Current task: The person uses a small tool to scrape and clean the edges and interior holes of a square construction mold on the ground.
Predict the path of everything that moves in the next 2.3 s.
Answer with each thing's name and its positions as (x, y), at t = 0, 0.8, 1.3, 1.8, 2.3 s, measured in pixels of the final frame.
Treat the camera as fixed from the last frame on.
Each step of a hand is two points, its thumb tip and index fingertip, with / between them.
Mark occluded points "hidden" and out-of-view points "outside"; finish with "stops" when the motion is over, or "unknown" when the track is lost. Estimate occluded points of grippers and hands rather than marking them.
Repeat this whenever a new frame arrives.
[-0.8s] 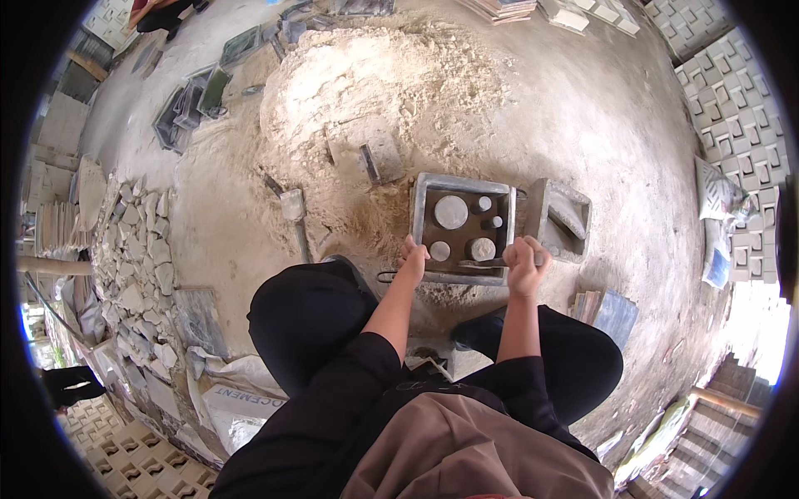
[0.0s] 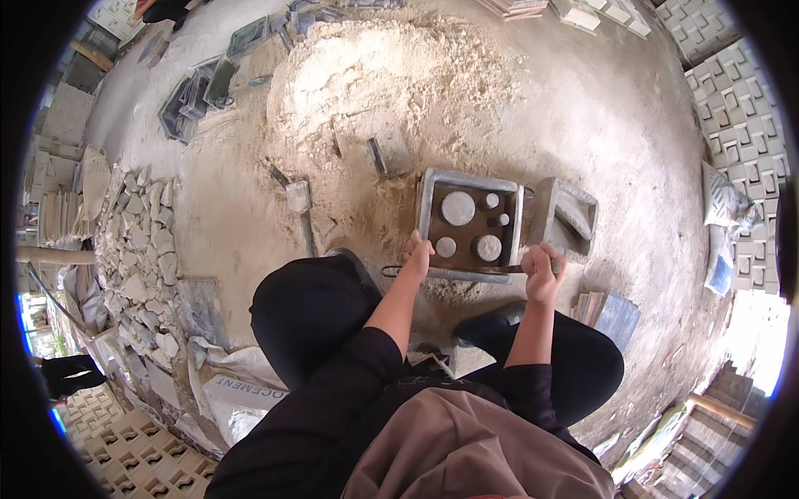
small metal scraping tool: (509, 269) (496, 272) (500, 266) (457, 258) (463, 267)
left hand: (433, 249)/(418, 229) (432, 226)/(420, 229) (433, 226)/(422, 228) (409, 217)/(411, 217) (406, 238)/(416, 240)
right hand: (533, 251)/(535, 271) (489, 250)/(486, 268) (483, 247)/(484, 269) (454, 248)/(463, 262) (445, 251)/(453, 266)

